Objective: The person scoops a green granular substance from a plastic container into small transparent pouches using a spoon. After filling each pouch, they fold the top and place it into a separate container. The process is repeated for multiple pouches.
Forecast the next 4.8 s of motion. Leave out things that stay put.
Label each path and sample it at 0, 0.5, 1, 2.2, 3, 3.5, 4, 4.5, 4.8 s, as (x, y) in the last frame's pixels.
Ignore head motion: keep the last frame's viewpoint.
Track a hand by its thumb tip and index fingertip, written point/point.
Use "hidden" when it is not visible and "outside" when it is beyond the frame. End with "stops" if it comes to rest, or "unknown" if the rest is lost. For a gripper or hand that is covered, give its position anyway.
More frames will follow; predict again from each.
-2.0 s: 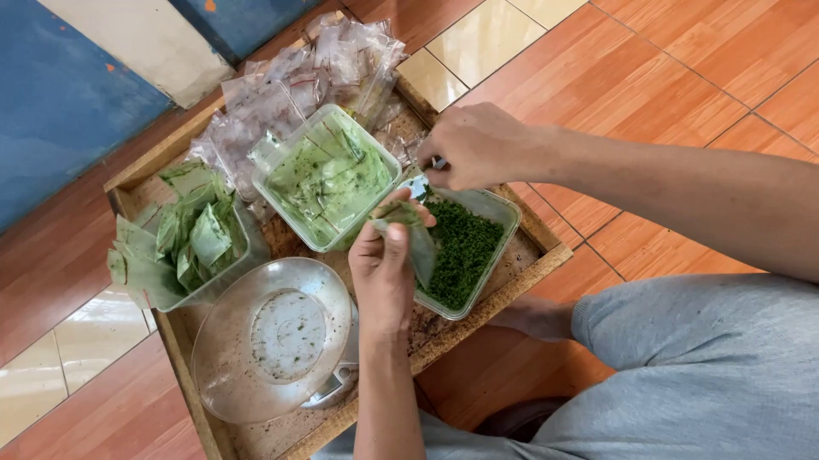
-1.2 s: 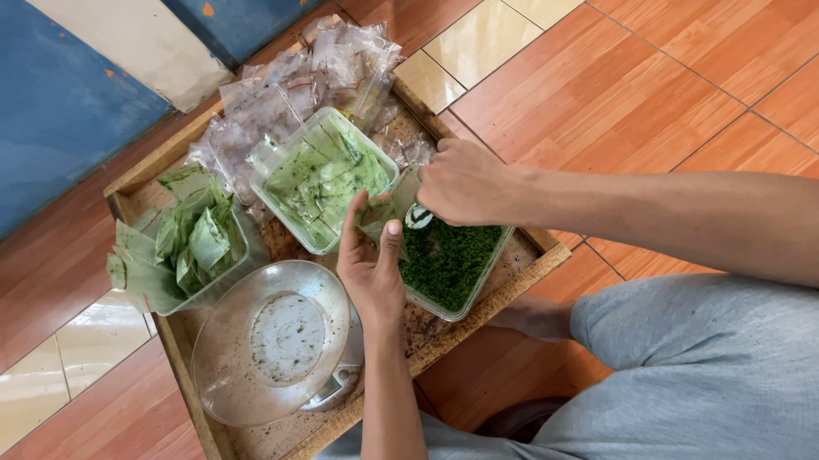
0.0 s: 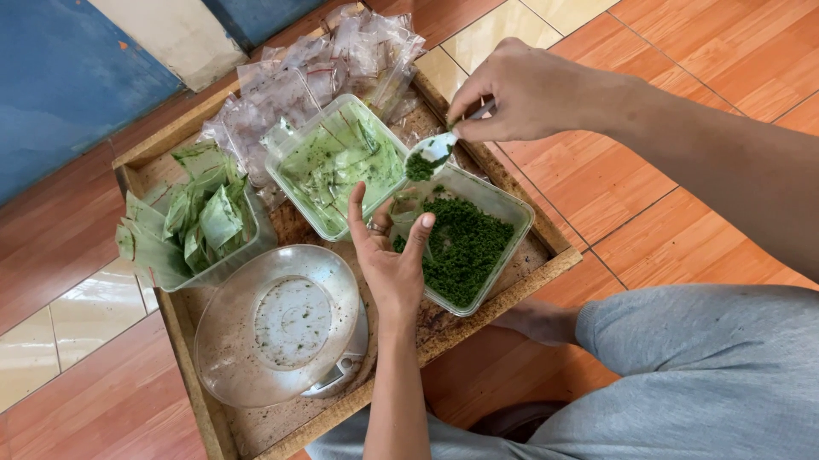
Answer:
white plastic spoon: (448, 138) (429, 150) (444, 207) (446, 210) (475, 212) stops
small transparent pouch: (394, 217) (399, 214) (404, 260) (331, 326) (331, 326) (320, 332) (308, 332) (138, 174) (174, 217)
left hand: (429, 215)/(360, 183) (425, 215)/(365, 180) (338, 236)/(360, 181) (322, 292)/(256, 257) (485, 270)/(463, 236) (486, 276)/(462, 270) (478, 282)/(457, 244) (467, 272)/(459, 260) (467, 273)/(458, 257)
right hand: (455, 129)/(459, 138) (444, 150)/(442, 154) (453, 210)/(462, 197) (462, 211)/(466, 202) (415, 208)/(428, 201) (335, 371)/(300, 346) (286, 342)/(288, 341) (87, 158)/(84, 170) (159, 200)/(169, 209)

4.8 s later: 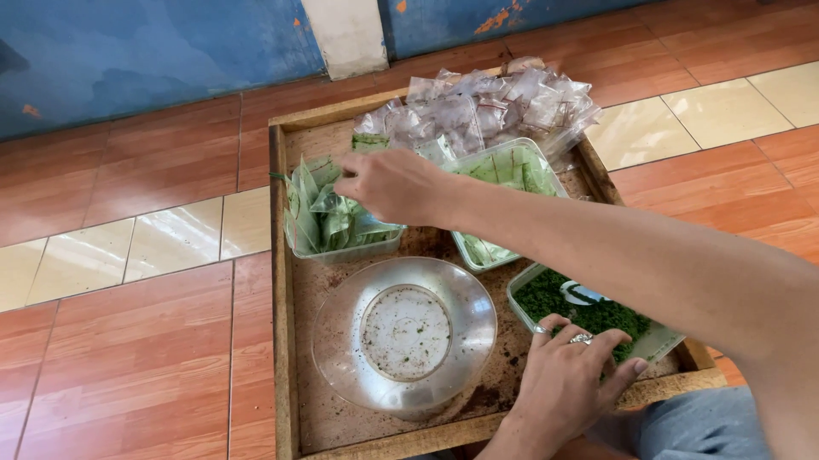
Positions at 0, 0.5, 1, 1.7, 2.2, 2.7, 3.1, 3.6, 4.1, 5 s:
small transparent pouch: hidden hidden hidden hidden (535, 173) (625, 216) (637, 306) (625, 307) (626, 319) (634, 332)
left hand: (643, 364)/(623, 341) (642, 361)/(622, 333) (646, 363)/(628, 337) (634, 320)/(624, 299) (631, 327)/(627, 307) (648, 322)/(629, 299) (697, 343)/(623, 260) (657, 324)/(609, 258) (619, 319)/(633, 319) (676, 378)/(668, 328)
right hand: (357, 182)/(357, 192) (334, 132)/(333, 145) (497, 135)/(484, 119) (565, 229)/(562, 210) (544, 201)/(553, 187) (664, 194)/(644, 196) (645, 275)/(631, 278) (641, 305)/(610, 293) (654, 342)/(643, 340) (663, 357)/(647, 355)

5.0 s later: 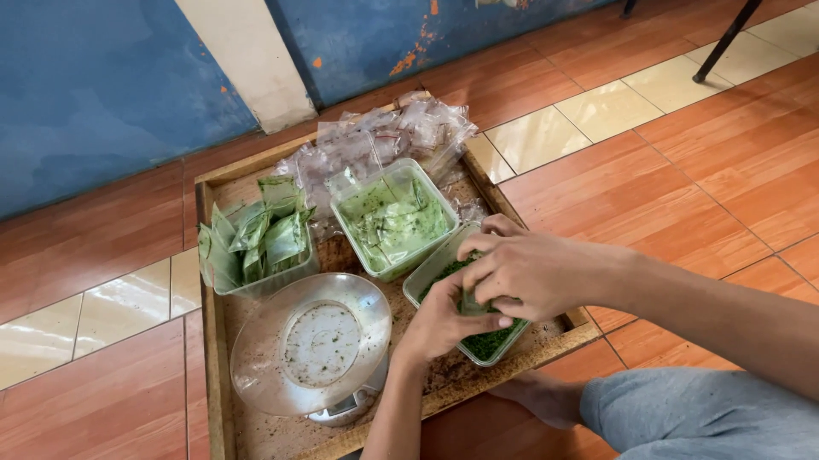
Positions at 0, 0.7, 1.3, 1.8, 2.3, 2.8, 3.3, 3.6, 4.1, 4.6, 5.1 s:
white plastic spoon: hidden (500, 278) (499, 257) (487, 255) (476, 253) (478, 256) (486, 282) (491, 299) (522, 287) (512, 309) hidden
small transparent pouch: (475, 295) (447, 276) (435, 275) (436, 274) (432, 274) (433, 275) (433, 273) (432, 273) (433, 274) (433, 270) (434, 267)
left hand: (511, 326)/(507, 288) (483, 268)/(472, 270) (460, 259)/(454, 255) (456, 260)/(450, 253) (453, 260)/(446, 253) (456, 260)/(449, 254) (458, 259)/(451, 254) (457, 259)/(449, 252) (459, 260)/(449, 253) (457, 256)/(448, 249) (458, 253)/(448, 246)
right hand: (491, 309)/(485, 311) (507, 272)/(514, 270) (529, 262)/(532, 257) (483, 260)/(495, 270) (498, 249)/(511, 264) (496, 245)/(506, 257) (466, 296)/(464, 298) (495, 302)/(497, 302) (523, 271)/(535, 279) (505, 314)/(521, 311) (494, 320)/(495, 325)

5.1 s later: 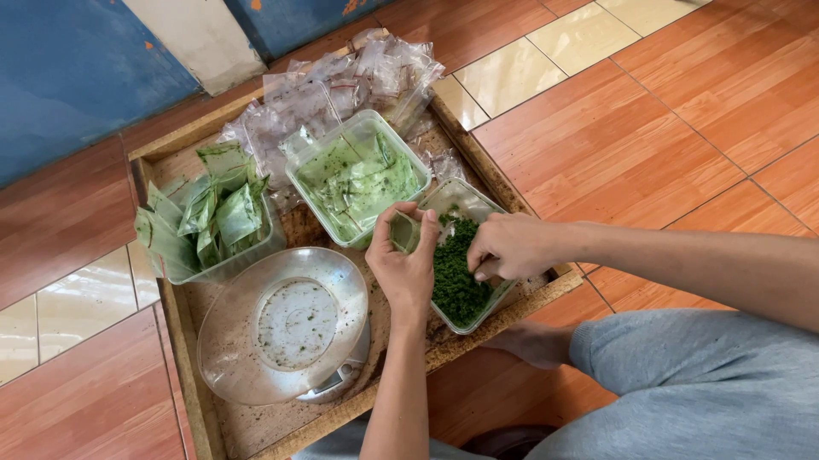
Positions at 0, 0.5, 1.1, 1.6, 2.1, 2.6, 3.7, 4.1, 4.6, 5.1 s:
white plastic spoon: hidden hidden hidden (462, 237) (466, 239) (471, 235) (466, 233) (471, 236) (467, 238) (480, 181)
small transparent pouch: (404, 230) (403, 232) (406, 233) (401, 235) (407, 236) (411, 237) (413, 239) stops
left hand: (429, 212)/(417, 206) (430, 216)/(417, 207) (431, 216)/(419, 208) (426, 218)/(413, 211) (432, 219)/(423, 212) (437, 221)/(424, 213) (444, 222)/(431, 218) (442, 222)/(430, 218) (441, 221)/(429, 218) (450, 229)/(432, 227)
right hand: (474, 279)/(476, 283) (465, 268)/(461, 272) (456, 243)/(457, 246) (488, 223)/(494, 231) (488, 231)/(491, 234) (485, 218)/(492, 219) (475, 232)/(478, 230) (483, 231)/(501, 231) (475, 233)/(486, 242) (498, 187)/(496, 187)

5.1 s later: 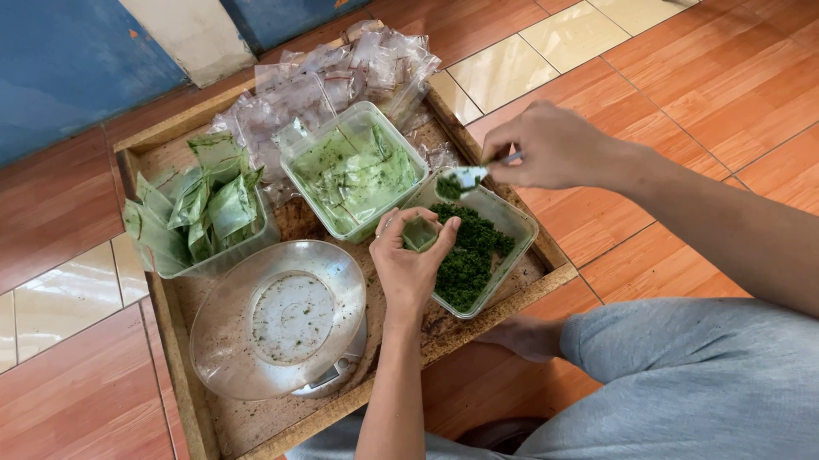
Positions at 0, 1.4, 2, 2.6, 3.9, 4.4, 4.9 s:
white plastic spoon: (481, 171) (469, 150) (463, 216) (473, 231) (467, 188) (458, 203) (457, 195)
left hand: (451, 219)/(433, 217) (468, 223)/(448, 217) (466, 219)/(448, 220) (463, 221)/(442, 208) (468, 220)/(446, 221) (469, 224)/(447, 219) (467, 227)/(447, 221)
right hand: (499, 178)/(497, 178) (486, 145)/(476, 146) (478, 215)/(485, 217) (479, 231)/(480, 230) (482, 182)/(465, 183) (475, 196)/(459, 203) (472, 191)/(458, 194)

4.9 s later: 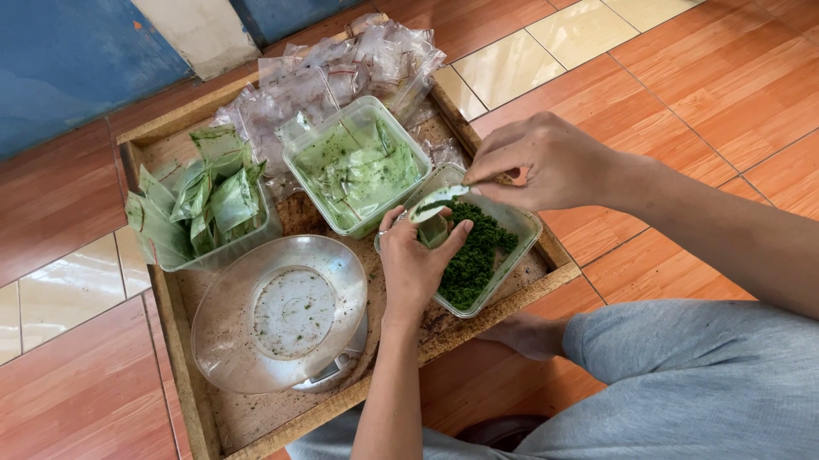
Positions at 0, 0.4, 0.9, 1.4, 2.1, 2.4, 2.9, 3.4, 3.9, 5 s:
white plastic spoon: (461, 190) (463, 166) (465, 169) (471, 170) (469, 174) (468, 172) (469, 184) (467, 225) (467, 236) (461, 251)
small transparent pouch: (433, 230) (434, 230) (434, 231) (431, 229) (433, 238) (422, 227) (427, 244) (413, 217) stops
left hand: (470, 223)/(450, 217) (471, 223)/(453, 216) (468, 225)/(450, 220) (465, 219)/(455, 214) (467, 220)/(453, 214) (463, 221)/(449, 211) (422, 203)/(416, 200) (444, 204)/(428, 196) (447, 203)/(429, 193) (449, 204)/(425, 188)
right hand: (476, 187)/(462, 190) (483, 161)/(471, 164) (481, 164)/(473, 169) (487, 164)/(477, 166) (482, 174)/(470, 173) (482, 173)/(469, 171) (484, 184)/(477, 183) (474, 220)/(481, 217) (475, 230)/(472, 233) (471, 243)/(466, 252)

